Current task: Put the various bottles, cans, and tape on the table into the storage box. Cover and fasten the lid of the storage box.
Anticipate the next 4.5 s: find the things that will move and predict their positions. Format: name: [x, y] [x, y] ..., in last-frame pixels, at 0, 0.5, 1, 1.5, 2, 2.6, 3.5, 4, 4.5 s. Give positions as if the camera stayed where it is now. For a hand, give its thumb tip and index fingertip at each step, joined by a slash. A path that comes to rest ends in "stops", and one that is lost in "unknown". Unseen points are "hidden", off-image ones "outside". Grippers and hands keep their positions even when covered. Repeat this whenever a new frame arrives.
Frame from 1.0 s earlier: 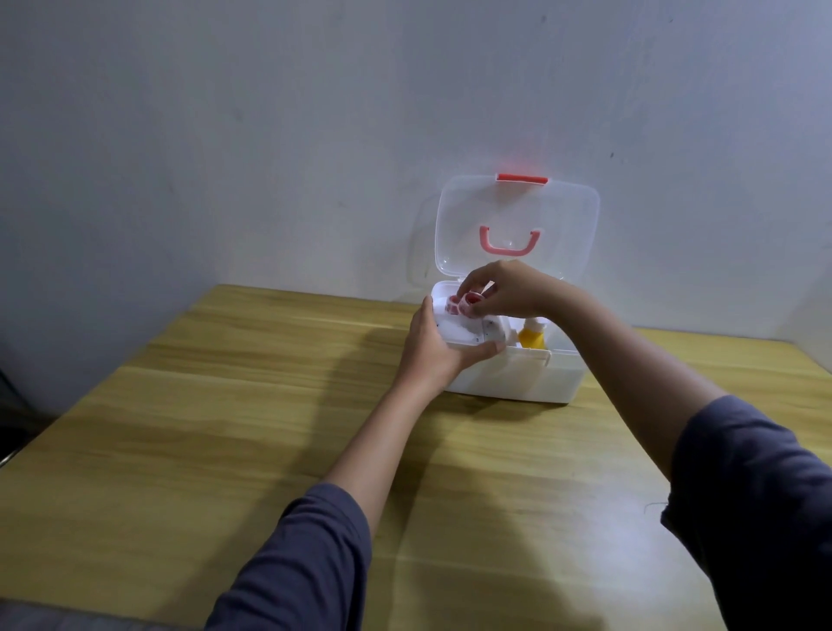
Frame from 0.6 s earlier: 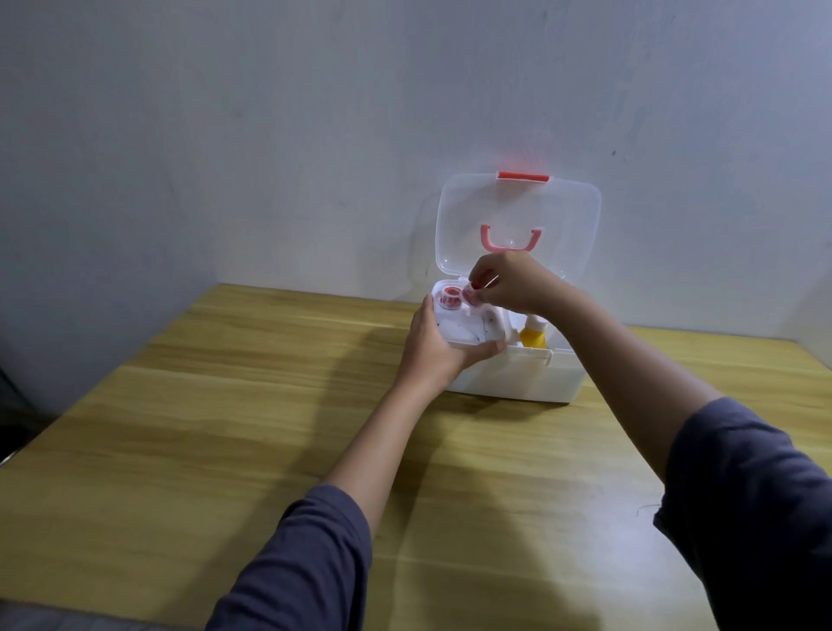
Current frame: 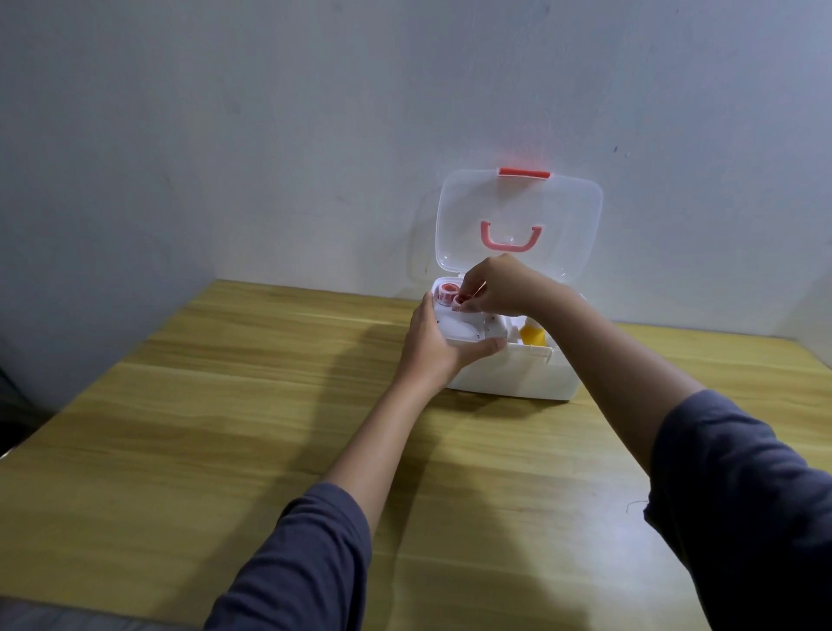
clear storage box lid with red handle and latch: [517, 225] [517, 225] [516, 228] [529, 247] [524, 296] [523, 299] [520, 302] [520, 300] [536, 294]
left hand: [502, 342]/[444, 293] [511, 343]/[453, 291] [506, 345]/[454, 289] [509, 337]/[449, 291] [493, 332]/[438, 290] [477, 319]/[436, 293] [480, 323]/[440, 295] [480, 322]/[440, 294] [494, 315]/[444, 285]
right hand: [458, 307]/[461, 297] [514, 223]/[520, 204] [590, 173]/[581, 183] [602, 259]/[610, 237] [591, 347]/[604, 315] [593, 345]/[601, 321] [532, 356]/[567, 295] [531, 357]/[584, 293] [547, 347]/[608, 298]

